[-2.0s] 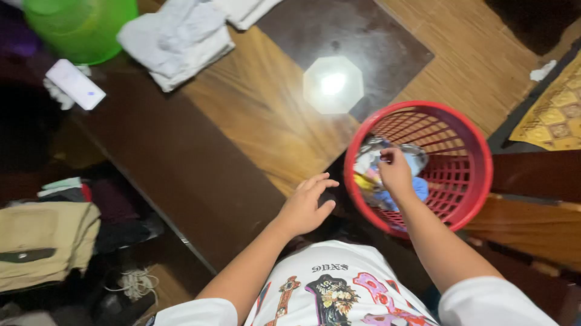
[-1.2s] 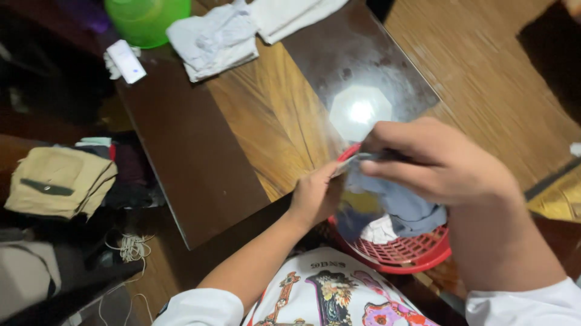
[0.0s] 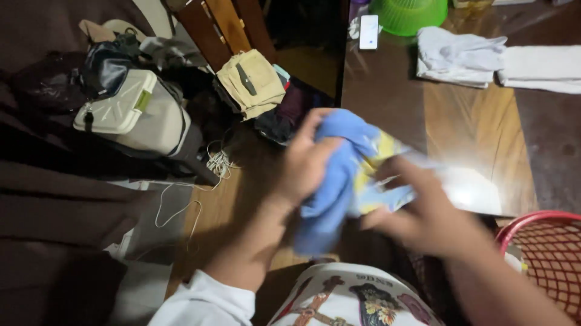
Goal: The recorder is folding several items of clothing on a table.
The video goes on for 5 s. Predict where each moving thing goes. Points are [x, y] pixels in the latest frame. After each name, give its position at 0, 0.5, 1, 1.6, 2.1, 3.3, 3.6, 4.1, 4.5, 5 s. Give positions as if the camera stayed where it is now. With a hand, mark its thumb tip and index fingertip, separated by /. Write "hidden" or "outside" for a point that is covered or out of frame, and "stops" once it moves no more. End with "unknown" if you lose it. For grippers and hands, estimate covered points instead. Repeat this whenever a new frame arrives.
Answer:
blue Mickey Mouse shirt: [350, 177] [326, 173] [300, 209] [308, 196] [310, 171] [407, 141] [393, 136] [379, 153] [413, 149] [411, 147]
left hand: [336, 141]/[340, 120] [297, 178]/[296, 148] [311, 207]/[288, 177] [242, 158]/[245, 158] [185, 164]/[182, 153] [445, 65]/[461, 37] [383, 120]/[386, 97] [294, 162]/[294, 164] [316, 157]/[310, 155] [303, 126]/[302, 129]
right hand: [377, 203]/[390, 166] [346, 158]/[347, 167] [317, 191]/[293, 193] [369, 146]/[370, 155] [427, 87]/[416, 76] [461, 182]/[462, 202] [471, 191]/[481, 196] [403, 142]/[419, 129] [453, 144]/[477, 136] [400, 190]/[402, 168]

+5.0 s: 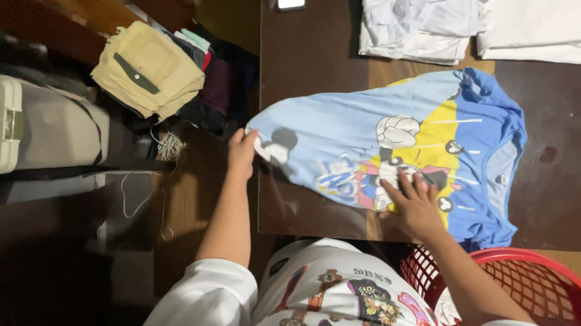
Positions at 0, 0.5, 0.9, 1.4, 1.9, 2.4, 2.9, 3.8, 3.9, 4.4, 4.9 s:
blue Mickey Mouse shirt: [399, 152] [401, 162] [391, 151] [392, 142] [400, 141] [391, 149] [378, 145] [395, 149] [396, 150] [383, 139] [322, 139]
left hand: [257, 132]/[257, 134] [297, 168]/[300, 167] [263, 150]/[264, 150] [280, 131]/[282, 127] [294, 125]/[303, 122] [270, 100]/[274, 103] [245, 44]/[254, 51] [282, 127]/[282, 112] [280, 118]/[280, 112] [253, 61]/[264, 62] [193, 39]/[186, 24]
right hand: [384, 212]/[387, 181] [306, 173]/[318, 160] [347, 135]/[338, 143] [334, 146]/[346, 149] [332, 150]/[335, 141] [325, 186]/[329, 185] [336, 216]/[345, 220] [383, 190]/[402, 182] [392, 190]/[417, 185] [450, 194]/[459, 179] [281, 214]/[275, 198]

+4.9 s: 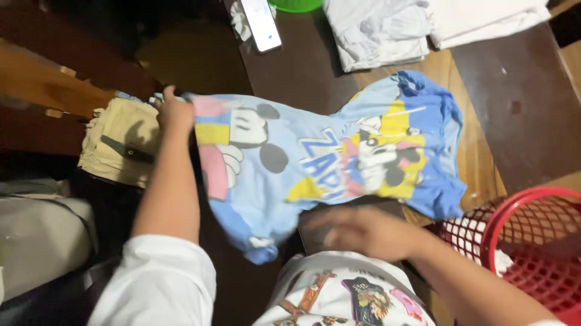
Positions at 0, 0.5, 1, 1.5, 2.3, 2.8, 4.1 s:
blue Mickey Mouse shirt: [331, 158] [356, 156] [357, 161] [371, 163] [395, 150] [410, 148] [409, 164]
left hand: [189, 98]/[178, 87] [371, 204]/[377, 192] [383, 225]/[381, 220] [402, 239]/[410, 225] [484, 213]/[482, 196] [257, 214]/[253, 215] [275, 123]/[259, 127]
right hand: [341, 239]/[325, 226] [418, 200]/[438, 193] [420, 136]/[435, 114] [453, 55]/[455, 62] [538, 69]/[568, 55] [535, 182]/[529, 187] [495, 74]/[518, 64]

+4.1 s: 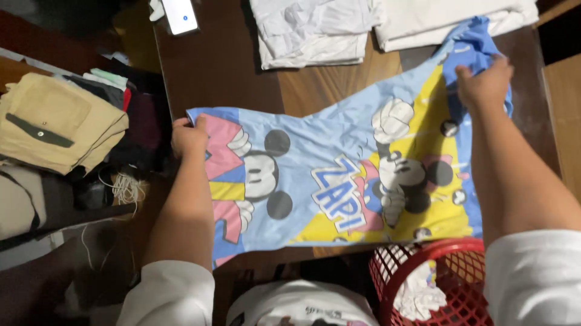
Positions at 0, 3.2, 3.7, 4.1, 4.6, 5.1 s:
blue Mickey Mouse shirt: [345, 172] [362, 145] [360, 143] [358, 154] [359, 166] [352, 166]
left hand: [200, 117]/[185, 120] [208, 111]/[200, 87] [177, 123]/[169, 119] [183, 164]/[176, 165] [195, 182]/[192, 179] [246, 246]/[240, 232]
right hand: [461, 69]/[492, 58] outside unknown

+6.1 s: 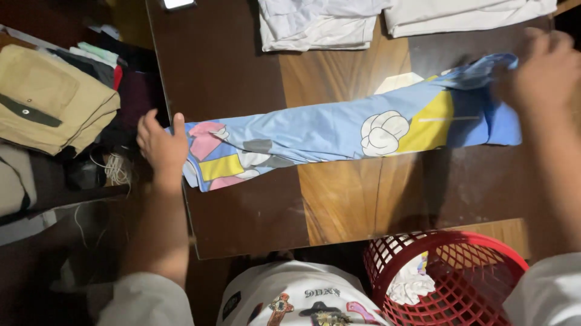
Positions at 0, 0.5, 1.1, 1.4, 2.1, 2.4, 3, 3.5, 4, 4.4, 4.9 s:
blue Mickey Mouse shirt: [350, 131] [333, 136] [269, 168] [323, 157] [339, 145] [298, 165] [315, 158] [425, 72] [464, 35] stops
white garment with colorful print: [410, 281] [410, 281] [410, 281] [410, 281] [410, 281] [410, 281] [410, 281] [410, 281] [410, 281] [410, 281] [387, 274]
left hand: [183, 121]/[156, 114] [205, 149]/[177, 146] [115, 171]/[109, 151] [294, 185]/[290, 148] [280, 164]/[275, 161] [247, 168]/[247, 160] [304, 161]/[293, 157] [399, 63]/[403, 51] [408, 113]/[385, 95] [395, 273]/[405, 256] [404, 280]/[414, 273]
right hand: [507, 76]/[526, 49] [328, 135]/[335, 114] [239, 180]/[249, 149] [290, 217]/[296, 176] [389, 136]/[426, 118] [308, 178]/[309, 153] [336, 158]/[354, 148] [470, 67]/[481, 40] [471, 70]/[502, 53] [391, 263]/[390, 260] [375, 260]/[394, 260]

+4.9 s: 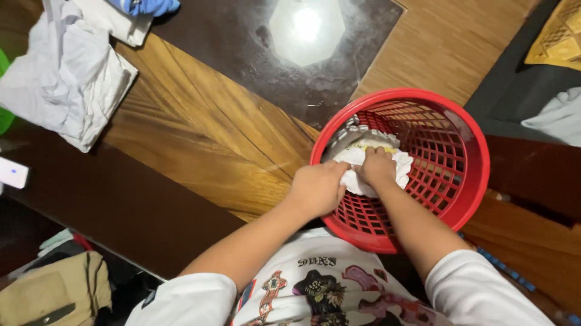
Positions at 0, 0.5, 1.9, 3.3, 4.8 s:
white garment with colorful print: [372, 169] [367, 172] outside outside outside
left hand: [342, 184]/[346, 169] [341, 192]/[343, 172] outside outside outside
right hand: [354, 170]/[370, 152] [356, 185]/[368, 176] [178, 213]/[204, 196] outside outside

